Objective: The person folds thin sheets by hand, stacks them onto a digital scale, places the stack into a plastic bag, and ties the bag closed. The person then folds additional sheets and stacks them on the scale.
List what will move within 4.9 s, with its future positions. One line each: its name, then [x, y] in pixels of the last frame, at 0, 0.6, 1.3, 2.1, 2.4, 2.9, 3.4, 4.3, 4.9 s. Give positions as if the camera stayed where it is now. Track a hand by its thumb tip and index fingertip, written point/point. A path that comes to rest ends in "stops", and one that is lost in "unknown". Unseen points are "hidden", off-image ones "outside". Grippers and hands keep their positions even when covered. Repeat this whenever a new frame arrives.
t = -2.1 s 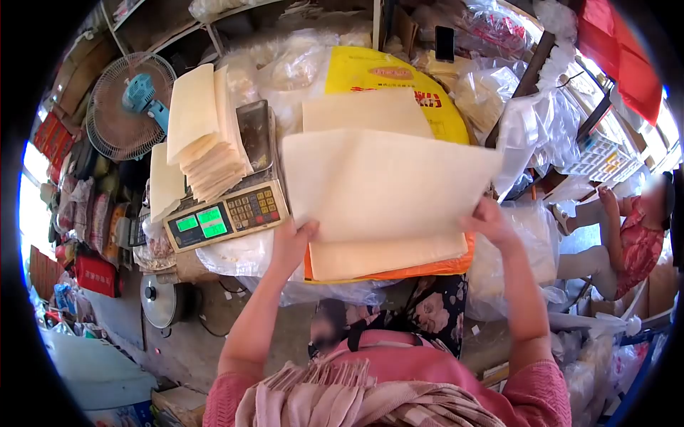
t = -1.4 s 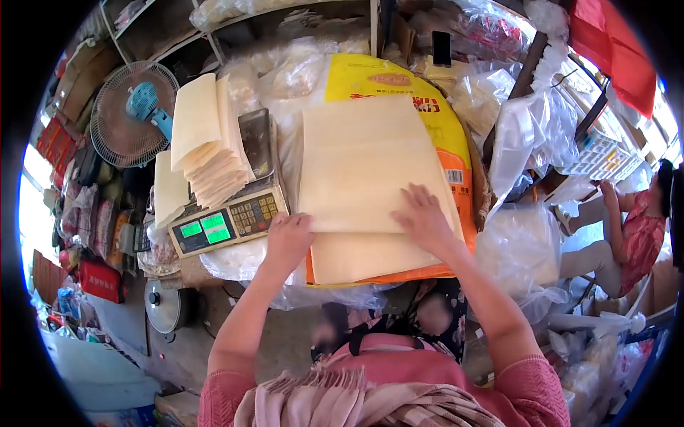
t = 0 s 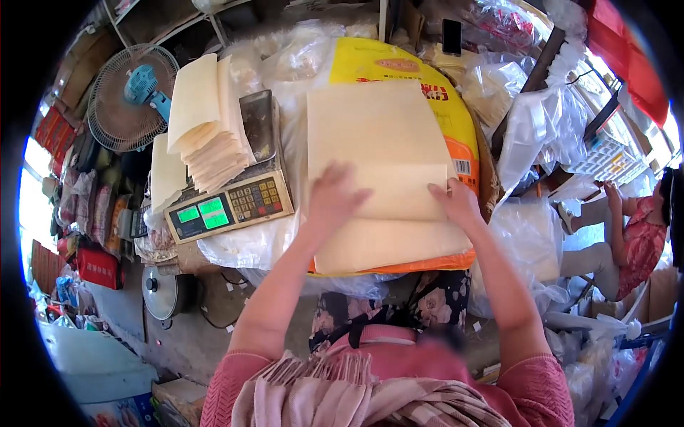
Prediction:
thin cream sheet: [382, 192] [321, 160] [210, 104] [195, 99] stops
thin cream sheet: [376, 149] [376, 149] [376, 149] [327, 184] [338, 178] [379, 89] [371, 187] [375, 170] [377, 194]
left hand: [364, 192]/[345, 166] [314, 195]/[288, 153] [208, 127]/[206, 115] [296, 252]/[292, 232] [320, 263]/[326, 255] [360, 254]/[356, 226] [320, 234]/[323, 228] [352, 223]/[352, 195] [325, 233]/[319, 207]
right hand: [431, 191]/[445, 185] [369, 255]/[369, 221] [369, 255]/[362, 247] [342, 268]/[342, 263] [359, 207]/[359, 204] [437, 147]/[416, 120] [525, 216]/[476, 196] [415, 198]/[418, 173] [426, 240]/[418, 226]

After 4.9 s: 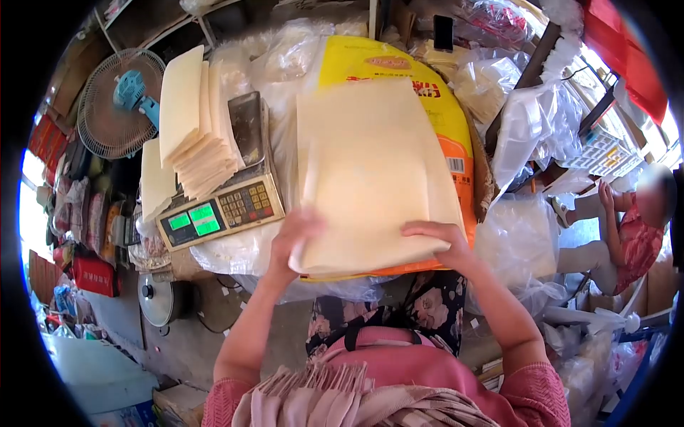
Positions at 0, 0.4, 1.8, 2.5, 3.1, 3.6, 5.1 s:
thin cream sheet: [369, 197] [372, 197] [181, 94] [188, 100] stops
thin cream sheet: [371, 174] [371, 174] [371, 174] [371, 174] [366, 167] [371, 165] [364, 147]
left hand: [318, 238]/[310, 211] [345, 235]/[337, 202] [163, 103]/[154, 81] [203, 142]/[201, 107] [329, 258]/[335, 247] [331, 258]/[335, 250] [340, 269]/[342, 241]
right hand: [420, 242]/[412, 228] [408, 203]/[427, 172] [383, 238]/[380, 209] [343, 268]/[342, 262] [334, 253]/[334, 237] [355, 233]/[363, 235] [383, 171]/[374, 170]

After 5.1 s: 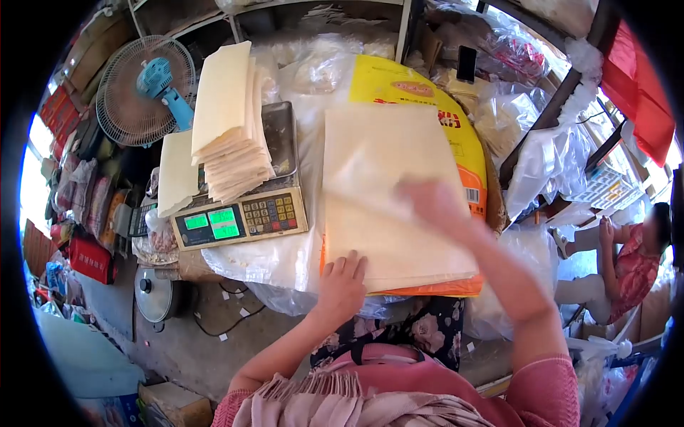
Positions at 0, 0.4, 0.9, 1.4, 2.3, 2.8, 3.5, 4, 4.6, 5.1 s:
thin cream sheet: [390, 171] [418, 155] [398, 216] [390, 187] [393, 204] [393, 211] [397, 201] [406, 217] [417, 183] [250, 31]
folded pale yellow sheet: [177, 173] [177, 173] [177, 173] [177, 173] [177, 173] [177, 173] [177, 173] [182, 165] [145, 110] [216, 93]
left hand: [361, 286]/[365, 260] [360, 283]/[360, 254] [329, 236]/[329, 234] [374, 240]/[364, 211] [350, 255]/[343, 227] [354, 237]/[354, 219] [380, 210]/[365, 185] [172, 177]/[148, 180] [128, 139]/[125, 128] [199, 113]/[202, 97]
right hand: [414, 198]/[405, 195] [442, 238]/[426, 220] [486, 245]/[478, 234] [453, 205]/[467, 181] [438, 255]/[440, 243] [433, 249]/[440, 209] [418, 210]/[419, 185] [427, 239]/[441, 213] [443, 199]/[438, 169] [242, 38]/[259, 16]

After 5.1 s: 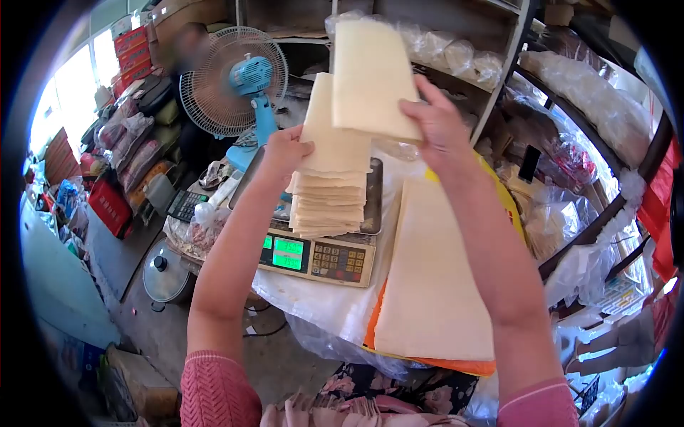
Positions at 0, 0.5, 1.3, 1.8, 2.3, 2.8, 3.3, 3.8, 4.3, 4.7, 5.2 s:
thin cream sheet: [374, 80] [344, 131] hidden hidden hidden hidden hidden hidden hidden hidden hidden
folded pale yellow sheet: [333, 130] [306, 165] hidden hidden hidden hidden hidden hidden hidden hidden hidden
stack of folded cream sheets: [331, 179] [334, 169] [464, 259] [496, 235] [480, 248] [480, 243] [477, 256] stops
clear plastic bag: hidden hidden hidden hidden hidden hidden hidden hidden [563, 307] [504, 361] [458, 372]
left hand: [314, 144]/[319, 128] [303, 159]/[304, 172] [437, 228]/[432, 243] [456, 220]/[459, 217] [453, 238]/[460, 229] [460, 257]/[467, 256] [509, 264]/[499, 257] [498, 292]/[498, 264] [523, 341]/[525, 319] [482, 362]/[488, 348] [450, 350]/[447, 341]
right hand: [399, 101]/[407, 81] [356, 149]/[366, 125] [505, 272]/[500, 260] [535, 255]/[531, 237] [526, 252]/[514, 238] [501, 266]/[502, 243] [465, 296]/[467, 276] [575, 306]/[582, 298] [548, 339]/[546, 335] [517, 387]/[516, 386] [479, 372]/[477, 370]

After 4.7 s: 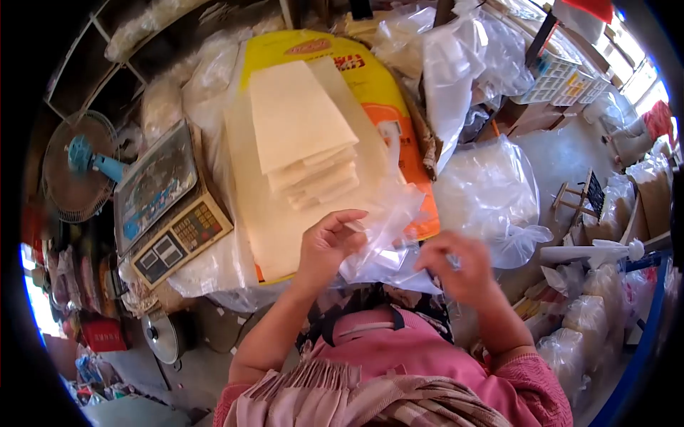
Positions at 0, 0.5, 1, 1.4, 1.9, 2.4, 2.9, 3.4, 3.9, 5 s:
stack of folded cream sheets: [305, 130] [305, 130] [305, 130] [305, 130] [305, 130] [305, 130] [304, 131] [334, 183] [357, 217] [360, 154]
clear plastic bag: [387, 224] [338, 266] [355, 273] [360, 255] [318, 267] [300, 205] [335, 189] [375, 290] [392, 287] [362, 156]
left hand: [363, 238]/[362, 216] [307, 246]/[296, 239] [310, 267]/[313, 275] [290, 252]/[277, 234] [299, 263]/[213, 212] [191, 219]/[196, 184] [292, 188]/[295, 196] [316, 273]/[318, 252] [322, 262]/[312, 248] [321, 178]/[316, 158]
right hand: [425, 255]/[423, 253] [369, 251]/[367, 249] [389, 258]/[399, 256] [449, 205]/[436, 182] [376, 305]/[388, 281] [412, 103]/[398, 92] [354, 163]/[358, 163] [393, 251]/[376, 255] [400, 265]/[381, 265] [374, 144]/[365, 142]

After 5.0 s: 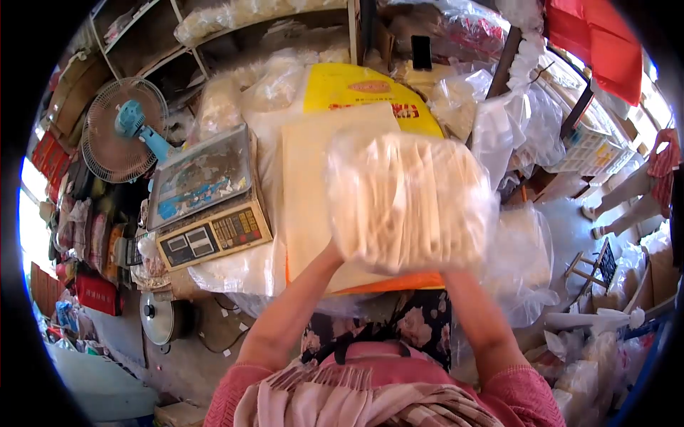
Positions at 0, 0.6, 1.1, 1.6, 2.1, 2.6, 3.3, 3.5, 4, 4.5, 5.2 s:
stack of folded cream sheets: [408, 201] [346, 174] [346, 174] [346, 174] [346, 174] [346, 174] [346, 174] [346, 174] [360, 170] [363, 183] [363, 183]
clear plastic bag: [410, 203] [373, 161] [356, 169] [357, 171] [354, 180] [352, 179] [354, 181] [354, 177] [361, 177] [368, 192] [368, 192]
clear bag of cream sheet pieces: [462, 101] [462, 101] [462, 101] [462, 101] [462, 101] [462, 101] [462, 101] [462, 101] [462, 101] [461, 96] [434, 68]
left hand: [373, 215]/[370, 196] [370, 221]/[385, 215] [376, 276]/[380, 257] [366, 265]/[366, 263] [318, 255]/[319, 252] [364, 275]/[359, 268] [358, 259]/[355, 256] [353, 258]/[351, 254] [343, 171]/[322, 153] [394, 167]/[384, 140] [393, 170]/[383, 145]
right hand: [422, 195]/[414, 191] [396, 244]/[398, 243] [393, 281]/[394, 276] [384, 239]/[390, 229] [410, 244]/[418, 244] [364, 266]/[360, 254] [367, 269]/[367, 263] [378, 266]/[370, 253] [401, 171]/[389, 173] [450, 73]/[477, 72] [462, 41]/[465, 42]

